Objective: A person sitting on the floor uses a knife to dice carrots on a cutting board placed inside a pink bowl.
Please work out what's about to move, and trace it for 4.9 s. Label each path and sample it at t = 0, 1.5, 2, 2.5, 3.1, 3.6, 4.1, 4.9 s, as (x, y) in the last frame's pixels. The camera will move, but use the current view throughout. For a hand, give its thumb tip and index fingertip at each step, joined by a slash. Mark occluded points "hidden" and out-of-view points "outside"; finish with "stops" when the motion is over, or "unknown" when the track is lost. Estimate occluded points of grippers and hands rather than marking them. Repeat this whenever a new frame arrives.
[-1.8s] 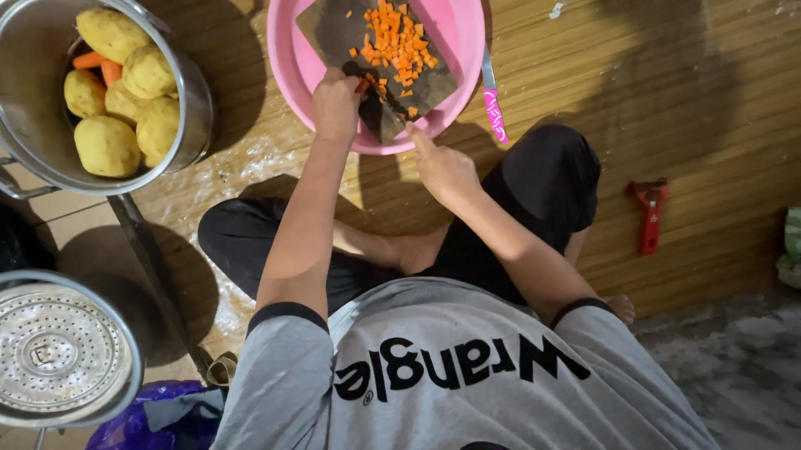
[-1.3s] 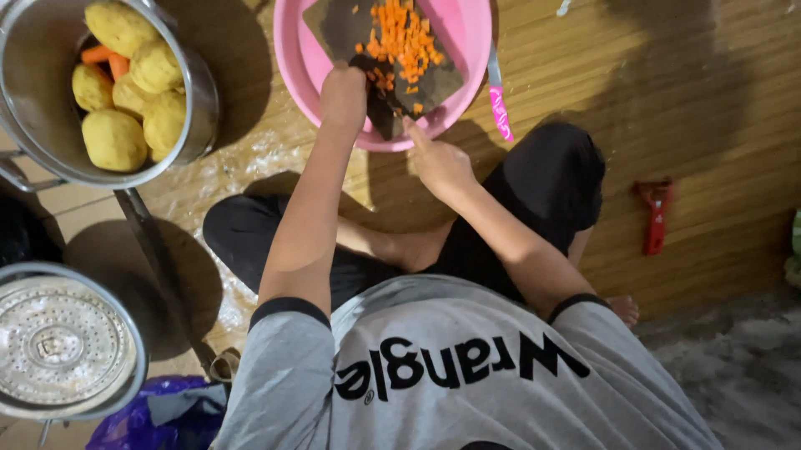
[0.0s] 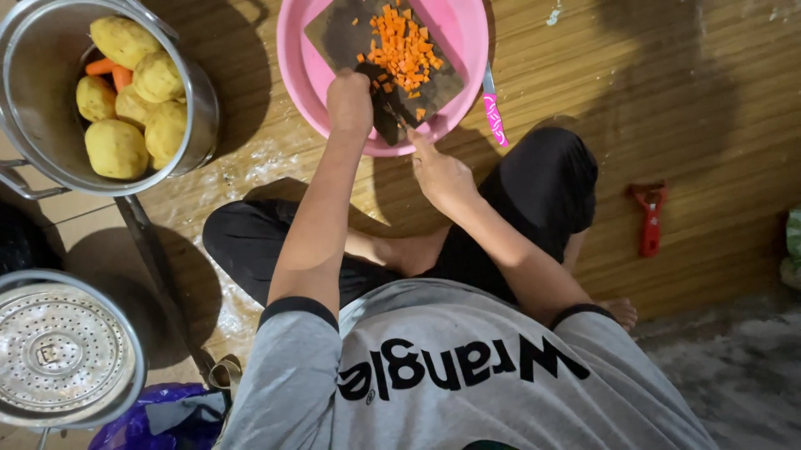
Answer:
black-handled kitchen knife: (402, 120) (418, 115) (405, 112) (400, 109) (394, 112) (392, 116) (389, 118) (404, 111)
left hand: (361, 88)/(363, 89) (369, 78)/(371, 79) (369, 79)/(372, 83) (365, 81)/(373, 83) (358, 88)/(366, 92) (352, 93)/(363, 89) (350, 89)/(353, 90) (343, 104)/(346, 106)
right hand: (418, 164)/(415, 130) (433, 159)/(430, 119) (421, 150)/(420, 119) (415, 150)/(415, 118) stops

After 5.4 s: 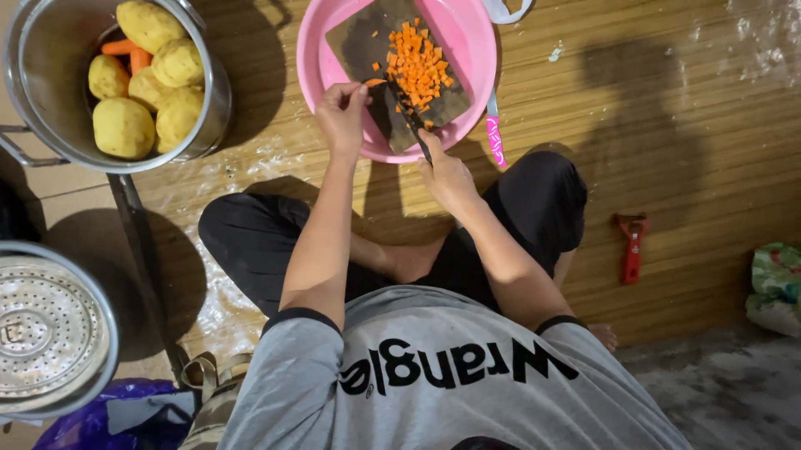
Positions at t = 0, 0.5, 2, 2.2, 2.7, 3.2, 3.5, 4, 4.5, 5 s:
black-handled kitchen knife: (414, 125) (409, 122) (407, 123) (406, 127) (403, 126) (402, 123) (421, 111) (456, 104) (519, 27) outside
dark rectangular cutting board: (398, 70) (398, 70) (398, 70) (398, 70) (398, 70) (398, 70) (398, 70) (402, 69) outside outside
pile of diced carrot: (417, 65) (417, 65) (417, 65) (417, 65) (417, 65) (417, 65) (425, 62) (417, 65) outside outside
small thin carrot strip: (374, 82) (374, 98) (376, 102) hidden hidden hidden hidden hidden hidden hidden
left hand: (363, 90)/(361, 88) (366, 110)/(362, 110) (371, 110)/(376, 103) (370, 110)/(363, 94) (337, 126)/(328, 107) (333, 134)/(327, 124) (337, 134)/(331, 122) (382, 102)/(375, 96) outside outside
right hand: (422, 163)/(418, 134) (419, 163)/(413, 136) (419, 166)/(413, 136) (421, 169)/(414, 142) (416, 170)/(408, 141) (408, 166)/(402, 136) (428, 151)/(426, 120) (453, 143)/(458, 108) (510, 67)/(524, 25) outside

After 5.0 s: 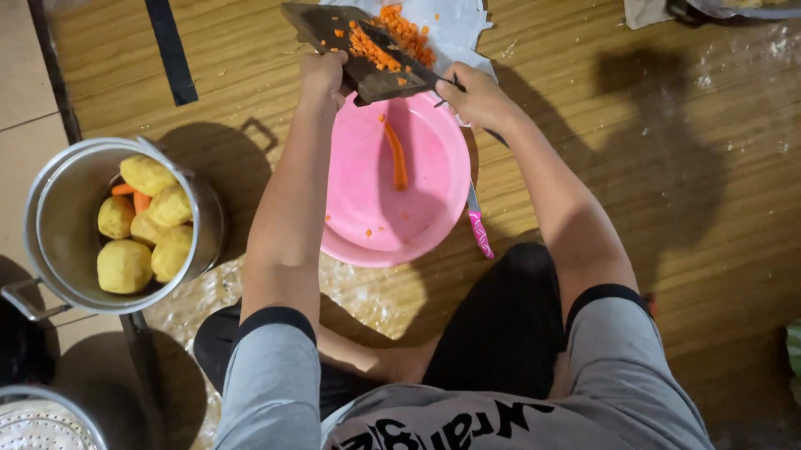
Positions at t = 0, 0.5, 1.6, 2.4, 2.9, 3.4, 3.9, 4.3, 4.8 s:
black-handled kitchen knife: (433, 77) (438, 61) (410, 158) (379, 225) (405, 255) (442, 231) (442, 231) (442, 231) (417, 230)
dark rectangular cutting board: (357, 50) (365, 40) (365, 203) (348, 274) (367, 270) (367, 270) (367, 270) (367, 270) (362, 259)
pink plastic bowl: (383, 177) (383, 177) (383, 177) (371, 256) (385, 255) (385, 255) (385, 255) (385, 255) (373, 248)
pile of diced carrot: (379, 48) (409, 23) (402, 108) (402, 108) (402, 108) (402, 108) (428, 84) (414, 117) (414, 117)
long peeled carrot piece: (397, 154) (397, 154) (399, 162) (370, 247) (353, 269) (357, 266) (338, 249) (325, 237) (313, 220)
white plastic bag: (432, 30) (432, 30) (432, 30) (432, 30) (432, 30) (432, 30) (421, 95) (396, 133) (396, 133)
left hand: (340, 55)/(345, 55) (342, 48)/(350, 47) (357, 234)/(349, 225) (338, 280)/(306, 262) (349, 267)/(348, 266) (348, 262)/(347, 262) (326, 250)/(328, 247) (316, 234)/(313, 229) (304, 218)/(302, 212)
right hand: (444, 88)/(446, 94) (454, 64)/(462, 79) (413, 178)/(426, 167) (382, 257)/(394, 233) (403, 279)/(410, 259) (442, 226)/(455, 231) (424, 122)/(420, 121) (428, 200)/(430, 180) (430, 242)/(425, 229)

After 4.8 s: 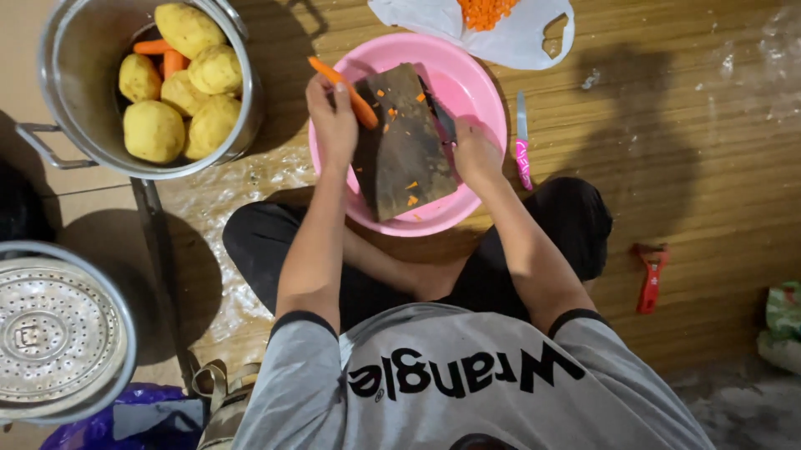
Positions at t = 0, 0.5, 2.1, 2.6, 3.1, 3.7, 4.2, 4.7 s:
black-handled kitchen knife: (448, 129) (443, 157) (437, 158) (456, 172) (459, 162) (483, 192) (459, 159) (434, 159)
dark rectangular cutting board: (399, 141) (449, 107) stops
pink plastic bowl: (408, 135) (460, 109) stops
long peeled carrot piece: (348, 91) (388, 127) (388, 112) (388, 112) (388, 112) (432, 140) (445, 133) (431, 126)
left hand: (340, 86)/(337, 79) (389, 136)/(387, 119) (236, 69)/(227, 45) outside unknown
right hand: (464, 141)/(460, 127) (441, 178)/(451, 155) (439, 187)/(443, 172) (454, 198)/(461, 176) (455, 183)/(460, 171) (487, 203)/(491, 193) (476, 191)/(468, 160) (464, 199)/(451, 162)

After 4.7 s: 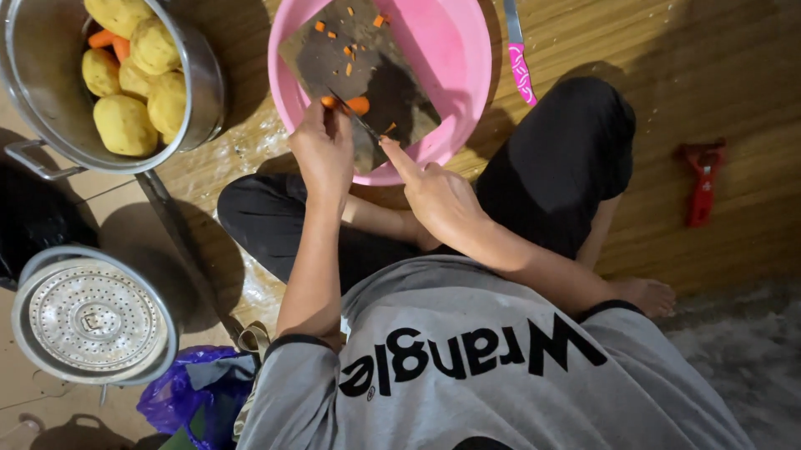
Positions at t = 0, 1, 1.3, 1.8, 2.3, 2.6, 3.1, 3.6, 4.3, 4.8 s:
black-handled kitchen knife: (374, 135) (381, 137) (382, 133) (379, 128) (375, 124) (378, 127) (375, 129) (373, 124) (353, 150) (356, 154)
long peeled carrot piece: (347, 104) (341, 104) (338, 104) (336, 102) (306, 96) (331, 116) (315, 108) (325, 107) (320, 113) (324, 115)
tapered carrot slice: hidden hidden (356, 101) (349, 89) (410, 33) stops
left hand: (339, 110)/(340, 105) (338, 112)/(341, 108) (337, 111)/(339, 103) (334, 110)/(335, 103) (289, 92)/(284, 89) (326, 102)/(317, 93) (314, 98)/(294, 75) (330, 121)/(317, 115) (307, 119)/(323, 126) (309, 123)/(323, 128)
right hand: (415, 184)/(389, 141) (418, 180)/(393, 139) (416, 178)/(391, 136) (407, 169)/(387, 134) (400, 163)/(386, 132) (400, 168)/(388, 129) (395, 167)/(381, 131) (396, 161)/(380, 127) (392, 187)/(370, 157) (394, 184)/(370, 155)

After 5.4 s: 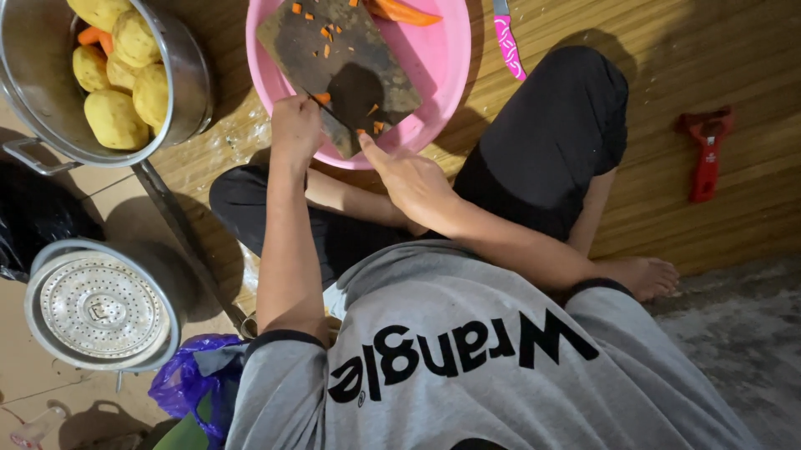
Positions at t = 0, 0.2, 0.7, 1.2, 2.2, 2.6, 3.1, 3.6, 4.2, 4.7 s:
black-handled kitchen knife: (354, 132) (355, 136) (355, 117) (364, 110) (354, 116) (346, 131) (351, 132) (352, 120) (386, 111) (379, 129)
long peeled carrot piece: (318, 99) (317, 97) (316, 99) (282, 87) (295, 104) (312, 98) (316, 101) (320, 100) (310, 124) (272, 84)
left hand: (304, 106)/(321, 113) (304, 105)/(320, 113) (303, 107)/(318, 107) (294, 101)/(286, 85) (287, 95)/(291, 83) (280, 89)/(296, 87) (291, 83)/(302, 81) (298, 97)/(307, 84) (285, 71)/(262, 69) (290, 95)/(269, 80)
right hand: (392, 170)/(363, 136) (393, 168)/(366, 136) (386, 153)/(363, 120) (387, 147)/(370, 116) (384, 151)/(368, 112) (385, 177)/(361, 137) (384, 175)/(363, 141) (380, 156)/(359, 118) (389, 138)/(376, 89) (391, 150)/(373, 114)

